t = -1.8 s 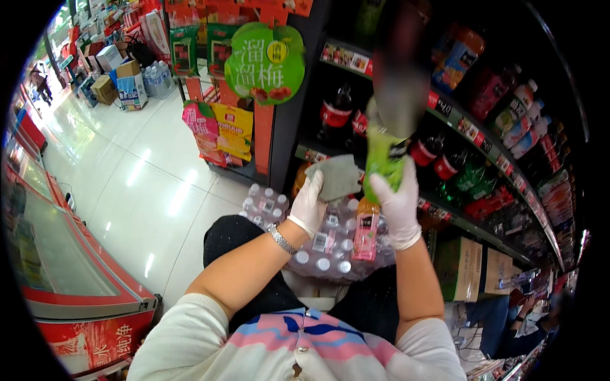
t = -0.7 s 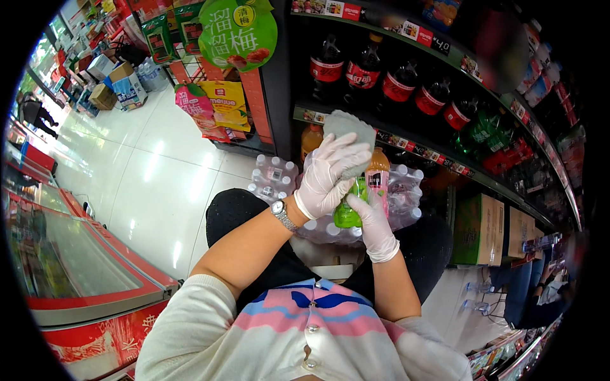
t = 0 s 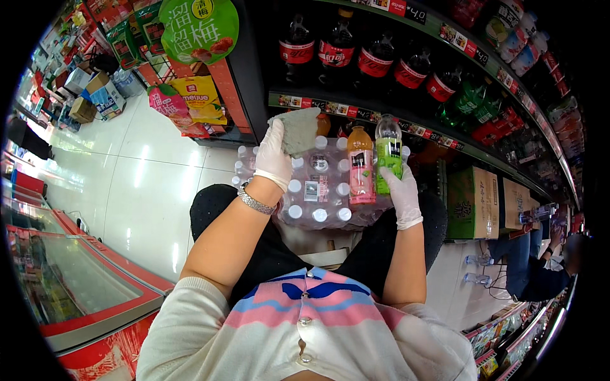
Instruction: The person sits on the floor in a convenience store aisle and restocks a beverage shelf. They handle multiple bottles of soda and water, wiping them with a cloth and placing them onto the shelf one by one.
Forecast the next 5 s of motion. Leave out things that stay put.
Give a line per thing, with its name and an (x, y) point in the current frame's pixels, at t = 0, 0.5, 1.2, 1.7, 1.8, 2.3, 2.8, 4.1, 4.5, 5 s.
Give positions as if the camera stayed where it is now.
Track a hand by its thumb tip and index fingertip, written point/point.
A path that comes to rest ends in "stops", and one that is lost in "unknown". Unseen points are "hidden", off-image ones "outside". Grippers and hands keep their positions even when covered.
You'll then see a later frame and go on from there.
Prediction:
grey-green cleaning cloth: (298, 130) (307, 138) (312, 142) (329, 142) (326, 142) (323, 133) (311, 128) (328, 135) (299, 147) (303, 146)
pink-label peach juice bottle: hidden outside outside outside outside outside (356, 28) (337, 160) (320, 159) (328, 164)
left hand: (292, 137)/(290, 119) (283, 126)/(302, 123) (290, 130)/(304, 128) (305, 134)/(312, 132) (309, 139)/(312, 133) (296, 132)/(309, 122) (281, 119)/(303, 113) (315, 155)/(331, 137) (293, 140)/(305, 135) (295, 139)/(306, 134)
right hand: (383, 169)/(389, 163) (377, 178)/(392, 168) (398, 161)/(408, 151) outside outside outside (358, 55)/(350, 45) (336, 171)/(333, 161) (310, 186)/(331, 184) (309, 196)/(327, 162)

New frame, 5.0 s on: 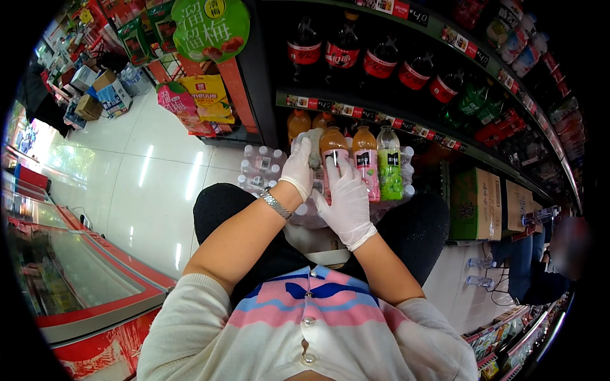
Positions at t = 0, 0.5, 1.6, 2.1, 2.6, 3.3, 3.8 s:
grey-green cleaning cloth: (311, 145) (293, 129) (311, 112) (307, 119) (322, 109) (342, 140) (313, 133)
green-label juice bottle: outside outside outside (333, 75) (321, 165) (340, 187) (413, 140)
left hand: (303, 138)/(314, 133) (279, 124)/(292, 117) (289, 109)/(300, 103) (279, 109)/(310, 100) (275, 115)/(305, 109) (344, 185)/(359, 159) (296, 139)/(297, 129)
right hand: (316, 193)/(334, 160) (318, 193)/(330, 169) outside (332, 114)/(349, 71) (347, 170)/(312, 170) (344, 182)/(345, 157) (409, 158)/(420, 136)

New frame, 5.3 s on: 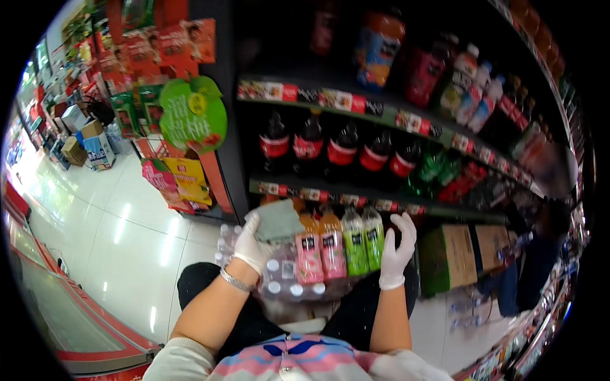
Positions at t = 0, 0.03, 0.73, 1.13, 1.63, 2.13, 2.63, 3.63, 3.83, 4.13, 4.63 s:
grey-green cleaning cloth: (276, 220) (279, 218) (281, 209) (280, 206) (285, 202) (290, 205) (263, 204) (284, 223) (283, 220) (297, 241) (259, 229)
pink-label peach juice bottle: (322, 29) (322, 29) (321, 27) (326, 30) (316, 139) (290, 250) (291, 246) (313, 261) (317, 248) (337, 231) (290, 245)
left hand: (249, 211)/(264, 206) (252, 211)/(266, 206) (264, 203)/(275, 198) (269, 204)/(277, 198) (272, 205)/(280, 194) (252, 205)/(278, 198) (269, 219)/(270, 194) (294, 268)/(293, 226) (288, 261)/(285, 219) (293, 252)/(308, 222) (278, 234)/(281, 214)
right hand: (388, 228)/(391, 217) (387, 225)/(391, 212) (315, 27)/(338, 31) (326, 27)/(339, 34) (314, 161)/(322, 138) (301, 257)/(284, 255) (290, 259)/(292, 243) (331, 252)/(299, 256) (343, 249)/(296, 259) (356, 242)/(318, 236) (292, 263)/(293, 240)

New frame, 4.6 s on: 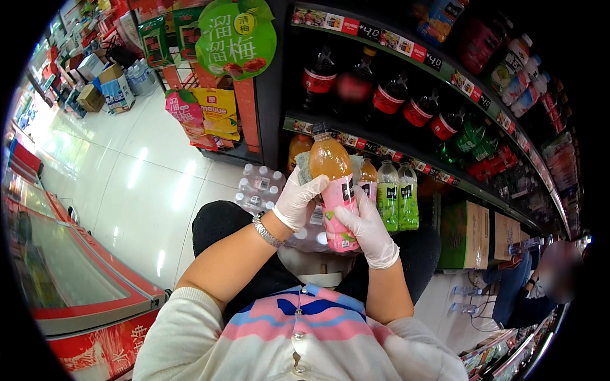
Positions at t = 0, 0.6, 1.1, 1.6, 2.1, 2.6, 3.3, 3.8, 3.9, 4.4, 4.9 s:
grey-green cleaning cloth: (305, 167) (308, 142) (307, 138) (311, 142) (310, 145) (296, 145) (292, 149) (320, 169) (323, 176) (329, 180) (330, 166)
pink-label peach juice bottle: (342, 196) (342, 196) (342, 196) (342, 196) (342, 196) (342, 196) (327, 181) (346, 171) (352, 167) (375, 161) (421, 76)
pink-label peach juice bottle: (335, 190) (398, 81) outside outside outside hidden hidden hidden hidden outside outside
left hand: (326, 175)/(329, 155) (293, 150)/(299, 124) (285, 135)/(296, 124) (290, 141)/(299, 132) (296, 145)/(297, 134) (279, 135)/(295, 133) (277, 137)/(293, 135) (323, 161)/(335, 157) (331, 179)/(339, 168) (350, 212)/(349, 166) (330, 165)/(330, 150)
right hand: (335, 209)/(337, 185) (359, 116)/(377, 80) outside outside outside (351, 156)/(358, 133) (316, 194)/(337, 157) (339, 173)/(368, 140) (345, 170)/(378, 138) (365, 182)/(382, 146) (395, 94)/(409, 62)

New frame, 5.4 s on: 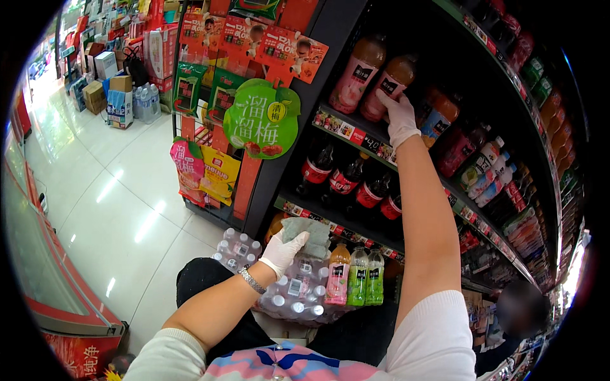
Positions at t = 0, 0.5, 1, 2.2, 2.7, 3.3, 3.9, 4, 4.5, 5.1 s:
grey-green cleaning cloth: (308, 236) (308, 239) (309, 241) (298, 236) (295, 239) (292, 241) (295, 237) (297, 238) (301, 237) (294, 238)
pink-label peach juice bottle: (389, 87) (382, 84) (384, 89) hidden (382, 105) (382, 105) (383, 87) stops
left hand: (306, 233)/(306, 225) (305, 233)/(306, 228) (306, 235)/(307, 230) (288, 223)/(299, 226) (294, 231)/(299, 226) (282, 227)/(289, 228) (283, 228)/(291, 229) (287, 232)/(292, 230) (293, 233)/(293, 226) (286, 233)/(285, 225)
right hand: (378, 90)/(383, 87) (372, 103)/(377, 94) (374, 111)/(377, 99) (336, 257)/(349, 240) (323, 285)/(348, 265) (362, 223)/(386, 194) (366, 108)/(376, 100) (367, 106)/(377, 99) (383, 105)/(396, 90) (319, 281)/(346, 262)

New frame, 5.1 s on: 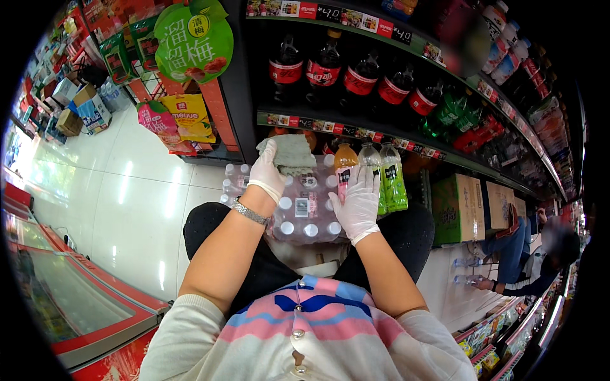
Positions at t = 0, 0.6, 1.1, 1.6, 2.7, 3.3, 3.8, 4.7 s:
grey-green cleaning cloth: (291, 152) (293, 159) (292, 159) (303, 187) (309, 163) (309, 164) stops
pink-label peach juice bottle: (346, 175) (342, 178) (339, 180) (356, 154) outside outside stops
left hand: (279, 150)/(277, 141) (284, 151)/(289, 147) (279, 147)/(295, 147) (311, 165)/(325, 166) (293, 156)/(301, 152) (296, 156)/(300, 152) (294, 155)/(303, 155) (288, 155)/(297, 153)
right hand: (332, 194)/(356, 166) (337, 201)/(347, 165) (330, 183)/(356, 149) (358, 157)/(375, 125) outside outside (387, 3)/outside outside

